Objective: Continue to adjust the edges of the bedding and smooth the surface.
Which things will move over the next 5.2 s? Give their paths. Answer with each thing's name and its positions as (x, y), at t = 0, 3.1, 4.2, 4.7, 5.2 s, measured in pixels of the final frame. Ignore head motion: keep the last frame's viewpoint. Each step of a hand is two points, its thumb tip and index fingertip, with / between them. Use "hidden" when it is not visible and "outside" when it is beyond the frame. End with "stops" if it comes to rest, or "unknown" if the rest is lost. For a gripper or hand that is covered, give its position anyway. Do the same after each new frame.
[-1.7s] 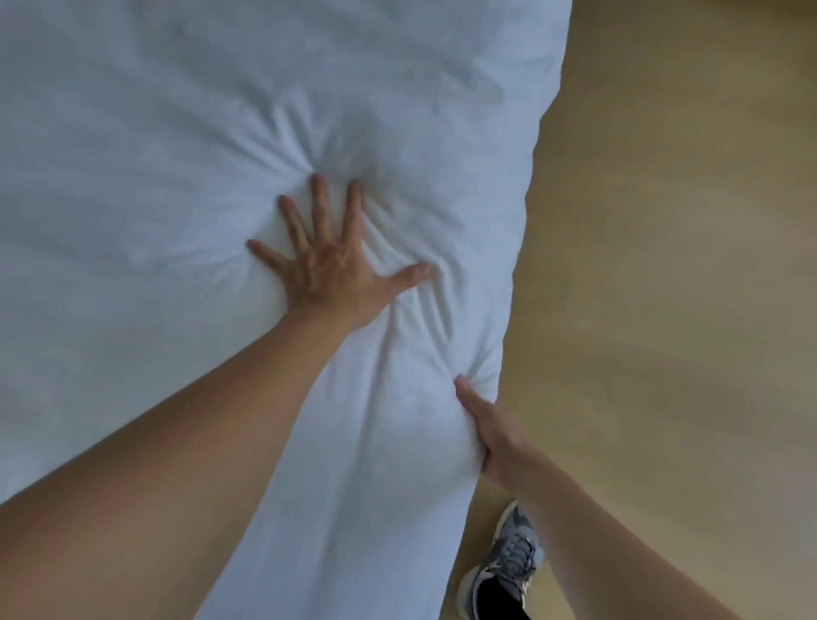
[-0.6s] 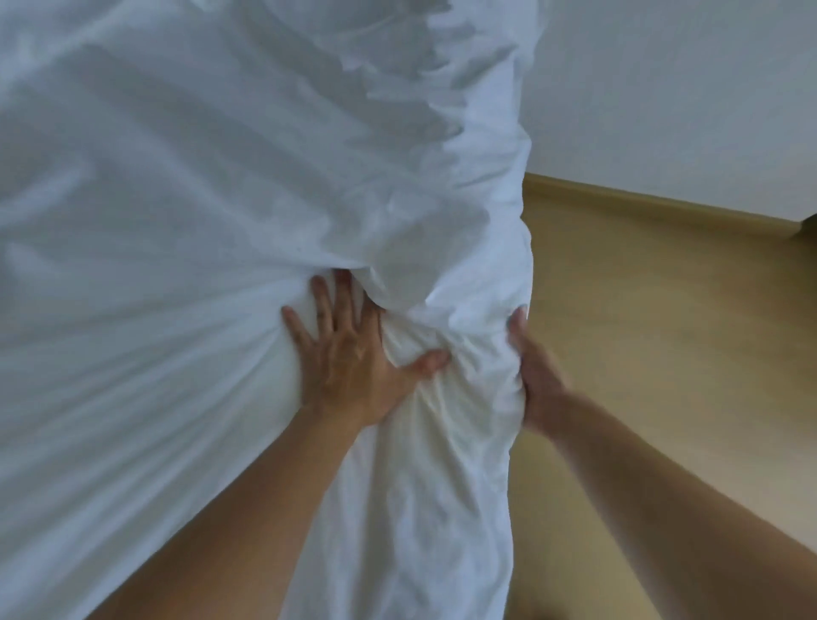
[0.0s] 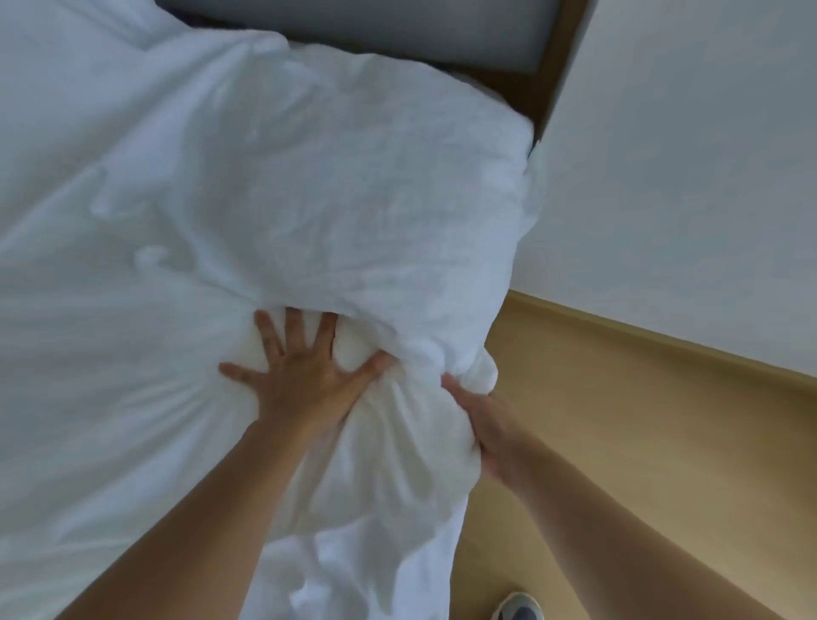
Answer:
white duvet: (243, 294) (73, 135) (40, 210) outside outside
left hand: (388, 352)/(328, 296) (52, 80)/(60, 108) (172, 128)/(119, 121) outside outside
right hand: (435, 379)/(433, 372) (227, 72)/(265, 87) (227, 55)/(278, 60) (98, 334)/(120, 263) outside

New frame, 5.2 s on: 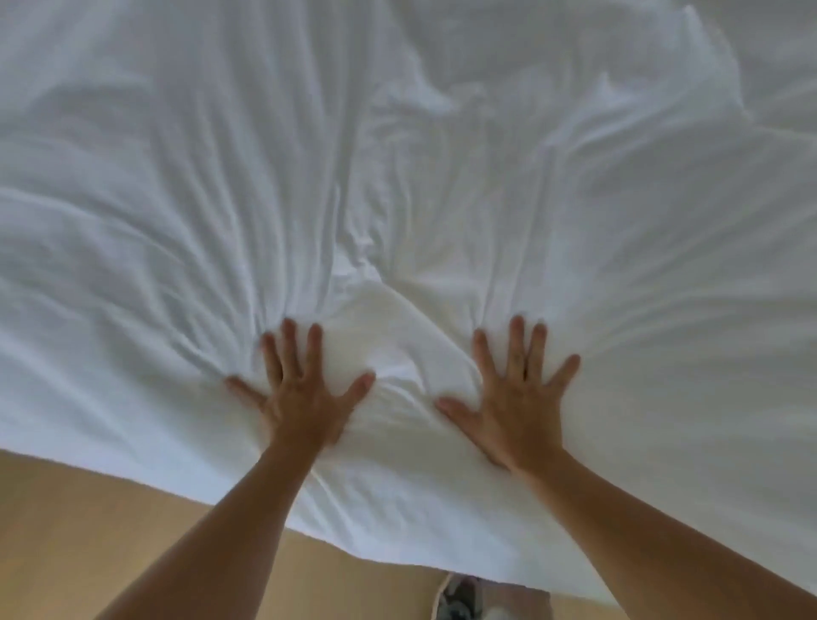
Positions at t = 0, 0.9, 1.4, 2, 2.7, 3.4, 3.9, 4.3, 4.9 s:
white duvet: (415, 256) (71, 246) (13, 209) outside outside outside outside outside outside
left hand: (366, 372)/(311, 328) outside outside outside outside outside outside/(27, 20) outside outside
right hand: (442, 399)/(485, 339) (12, 363)/(65, 297) outside outside outside outside/(14, 87) outside outside outside

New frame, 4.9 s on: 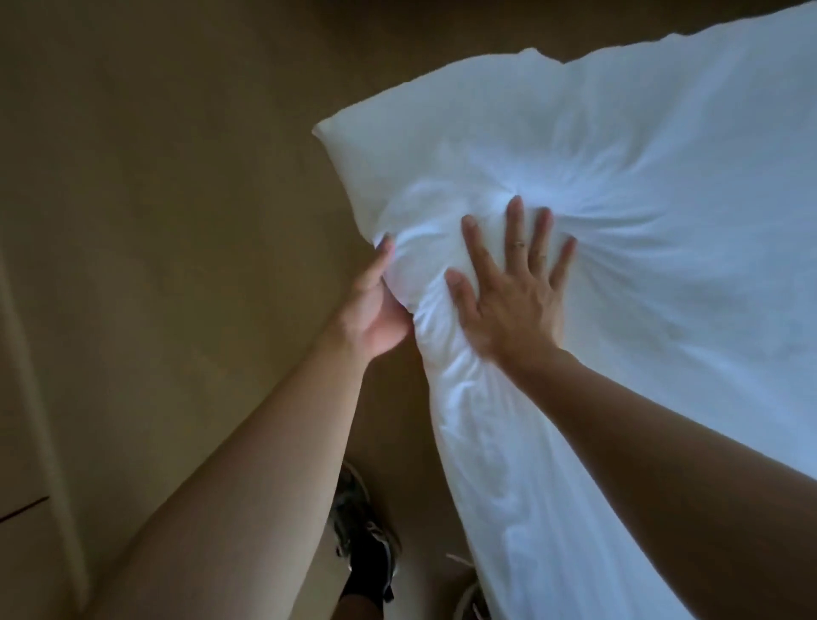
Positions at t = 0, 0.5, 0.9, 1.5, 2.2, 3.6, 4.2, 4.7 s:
white duvet: (613, 281) (605, 216) (611, 154) (709, 133) (815, 146) outside outside outside
left hand: (415, 246)/(443, 247) (399, 150)/(411, 164) (368, 97)/(380, 108) (559, 98)/(542, 144) (648, 51)/(632, 80) outside outside outside
right hand: (456, 270)/(478, 214) (446, 194)/(484, 150) (453, 162)/(481, 134) (593, 105)/(641, 91) (596, 108)/(638, 107) outside outside outside

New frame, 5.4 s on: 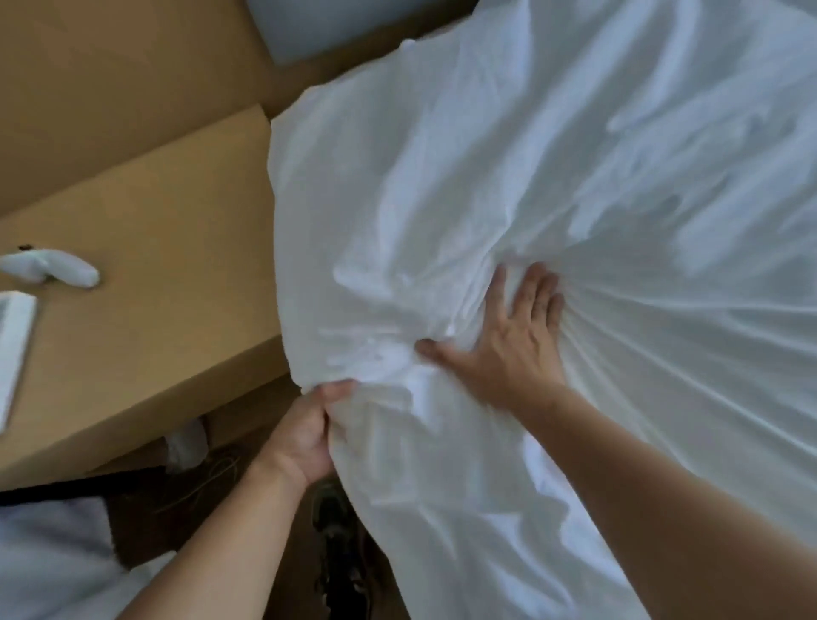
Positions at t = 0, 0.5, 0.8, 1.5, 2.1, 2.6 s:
white duvet: (562, 268) (485, 171) (441, 156) (501, 150) (658, 315) outside
left hand: (368, 373)/(381, 359) (255, 156)/(270, 173) (228, 115)/(222, 129) (327, 75)/(327, 44) (535, 325)/(529, 264) outside/(735, 581)
right hand: (421, 338)/(511, 262) (340, 202)/(426, 157) (309, 150)/(380, 96) (343, 146)/(386, 106) (609, 452)/(712, 460) outside

